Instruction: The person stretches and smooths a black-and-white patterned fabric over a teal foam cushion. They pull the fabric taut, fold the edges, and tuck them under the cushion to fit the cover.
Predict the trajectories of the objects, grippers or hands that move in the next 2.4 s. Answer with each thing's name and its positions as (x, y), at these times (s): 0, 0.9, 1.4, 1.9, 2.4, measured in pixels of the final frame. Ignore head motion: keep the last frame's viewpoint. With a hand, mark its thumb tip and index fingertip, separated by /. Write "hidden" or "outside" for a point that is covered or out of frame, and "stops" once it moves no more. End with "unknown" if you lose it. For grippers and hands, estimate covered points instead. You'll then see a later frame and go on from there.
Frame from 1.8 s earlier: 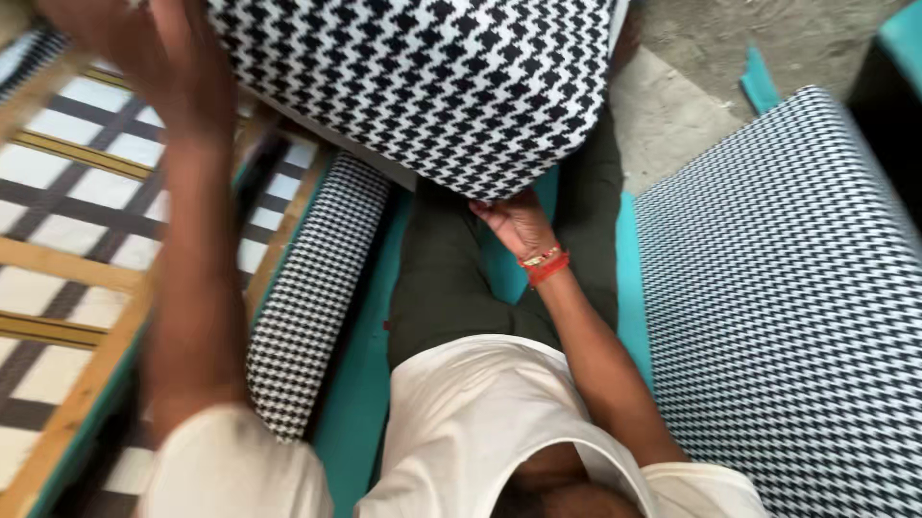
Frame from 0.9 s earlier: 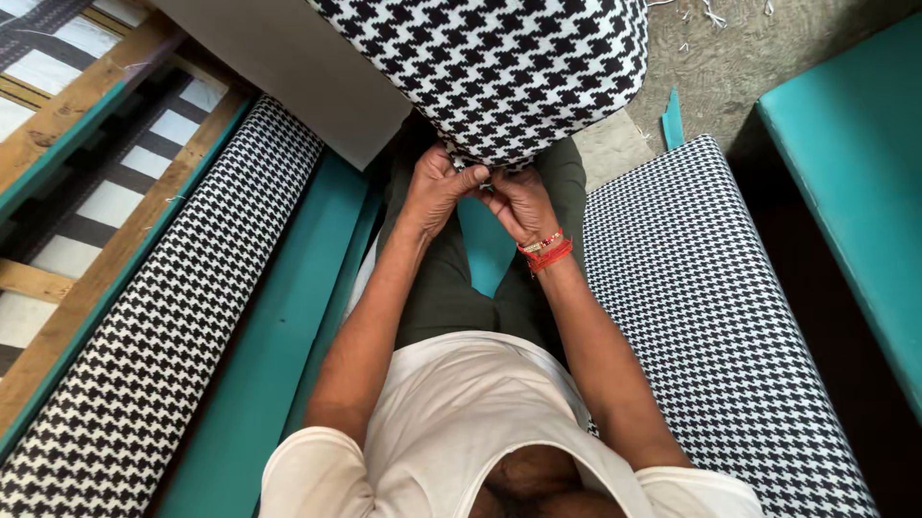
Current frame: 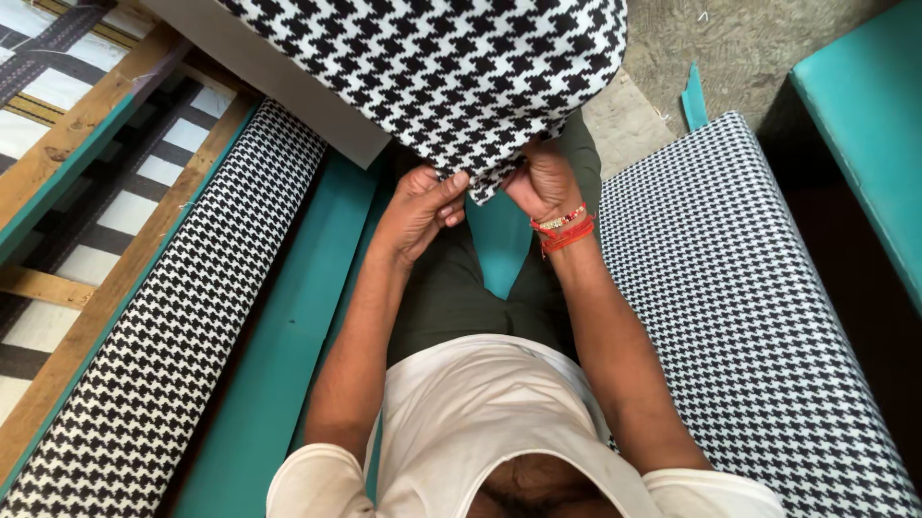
black-and-white houndstooth fabric cover: (461, 72) (463, 70) (479, 60) outside outside
left hand: (461, 175)/(459, 187) (475, 186)/(472, 183) (468, 157)/(463, 143) (515, 36)/outside outside
right hand: (516, 136)/(507, 110) (519, 149)/(516, 109) (506, 108)/(504, 93) (593, 79)/(592, 56) (469, 106)/(499, 59)

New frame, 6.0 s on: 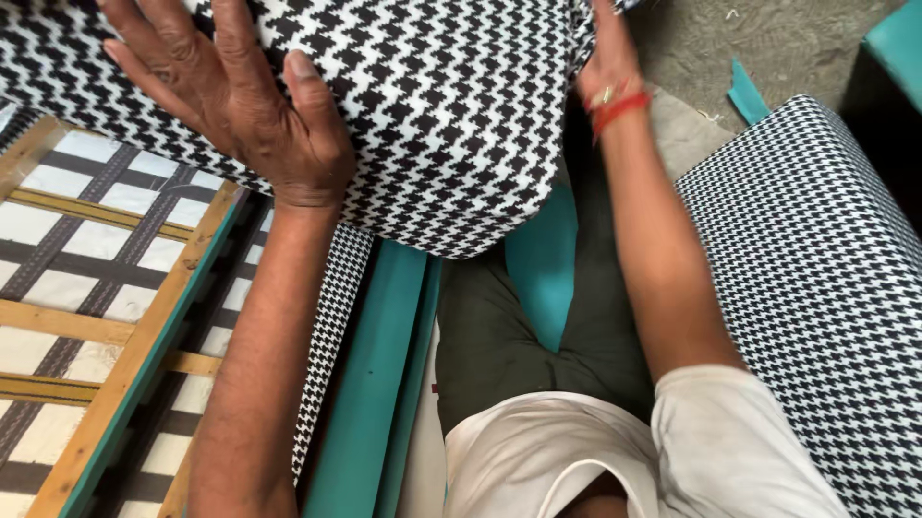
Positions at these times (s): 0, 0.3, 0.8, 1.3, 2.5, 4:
black-and-white houndstooth fabric cover: (396, 108) (390, 100) (327, 76) (310, 84) (404, 154) (405, 178)
left hand: (294, 65)/outside (282, 47)/outside outside (528, 215)/(518, 136) (438, 225)/(429, 217) (458, 262)/(454, 246)
right hand: outside (538, 106)/(511, 90) (482, 123)/(457, 107) (501, 139)/(482, 118) (471, 240)/(471, 223) (473, 257)/(469, 238)

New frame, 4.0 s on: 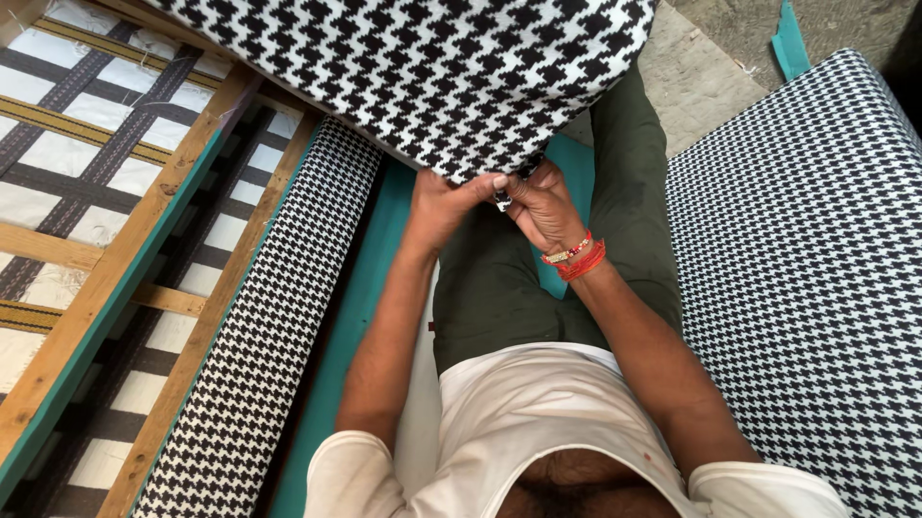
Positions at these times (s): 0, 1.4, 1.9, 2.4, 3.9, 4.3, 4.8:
black-and-white houndstooth fabric cover: (439, 72) outside outside outside outside hidden hidden
left hand: (495, 181)/(491, 162) outside unknown
right hand: (510, 179)/(506, 158) outside unknown

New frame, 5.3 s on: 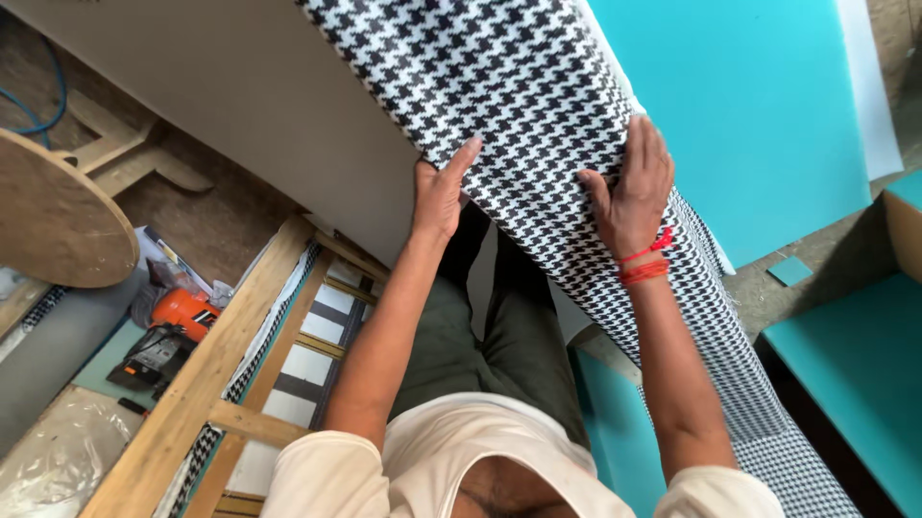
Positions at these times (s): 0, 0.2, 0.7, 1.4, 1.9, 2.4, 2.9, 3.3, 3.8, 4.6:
black-and-white houndstooth fabric cover: (540, 151) (517, 104) (497, 73) (474, 62) (534, 42) (472, 52) (465, 80) (460, 81) (466, 77) (451, 49)
left hand: (469, 152)/(472, 138) (415, 123)/(414, 104) (437, 128)/(430, 128) (453, 187)/(462, 198) (458, 224)/(469, 206) (469, 149)/(501, 120) (481, 139)/(516, 130) (458, 137)/(496, 131) (387, 167)/(438, 159) (387, 151)/(430, 149)
right hand: (602, 168)/(641, 126) (616, 166)/(654, 129) (602, 146)/(641, 111) (443, 216)/(465, 147) (589, 130)/(596, 109) (497, 184)/(486, 158) (475, 217)/(453, 171) (485, 214)/(470, 165) (435, 188)/(430, 160) (519, 88)/(571, 43)

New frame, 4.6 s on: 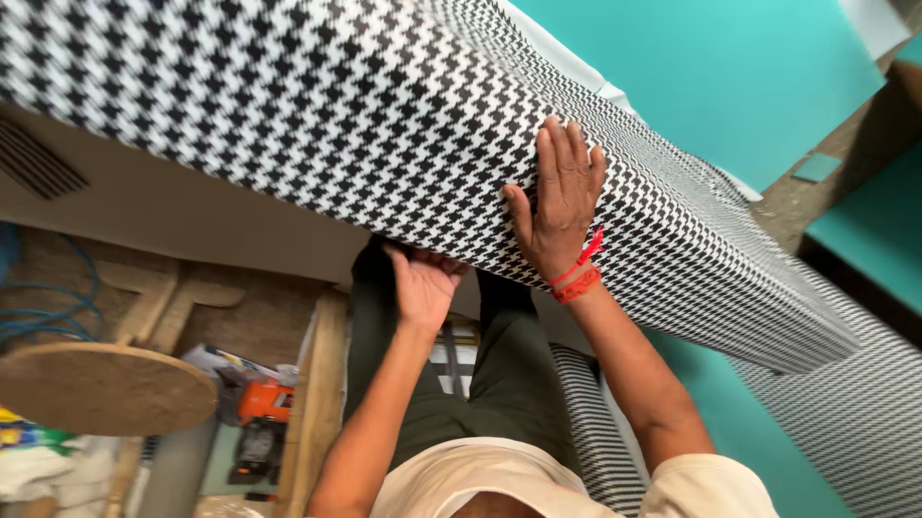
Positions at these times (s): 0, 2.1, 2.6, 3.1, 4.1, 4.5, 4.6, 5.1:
black-and-white houndstooth fabric cover: (425, 151) (470, 109) (479, 95) (501, 69) (437, 121) (440, 113) (445, 107) (538, 159)
right hand: (508, 180)/(546, 129) (483, 250)/(496, 221) (491, 222)/(498, 191) (514, 167)/(502, 127) (478, 91)/(487, 75) (478, 89)/(486, 74) (483, 91)/(486, 76) (537, 152)/(510, 99)

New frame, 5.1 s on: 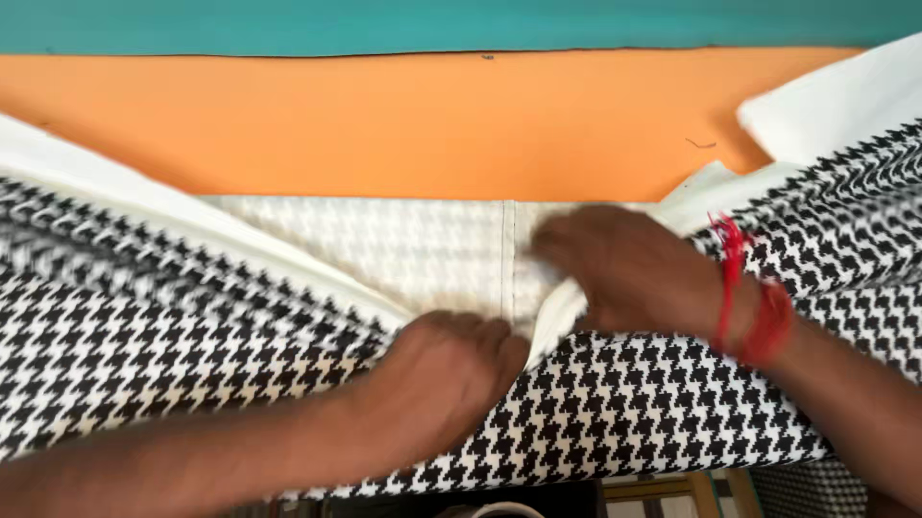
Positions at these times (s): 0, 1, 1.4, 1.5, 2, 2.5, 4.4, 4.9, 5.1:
black-and-white houndstooth fabric cover: (555, 403) (558, 408) (499, 342) (492, 321) (489, 307) (480, 300) (492, 239) stops
left hand: (476, 369)/(496, 356) (465, 411)/(493, 382) (498, 261)/(512, 165) (501, 203)/(500, 94) (482, 156)/(501, 141) (480, 146)/(511, 124) (507, 55)/(491, 18) (522, 43)/(518, 16) (531, 54)/(538, 37)
right hand: (578, 325)/(528, 257) (608, 329)/(532, 250) (600, 225)/(579, 190) (602, 192)/(581, 159) (551, 211)/(552, 134) (547, 225)/(512, 169) outside (469, 95)/(474, 82) (466, 98)/(479, 99)

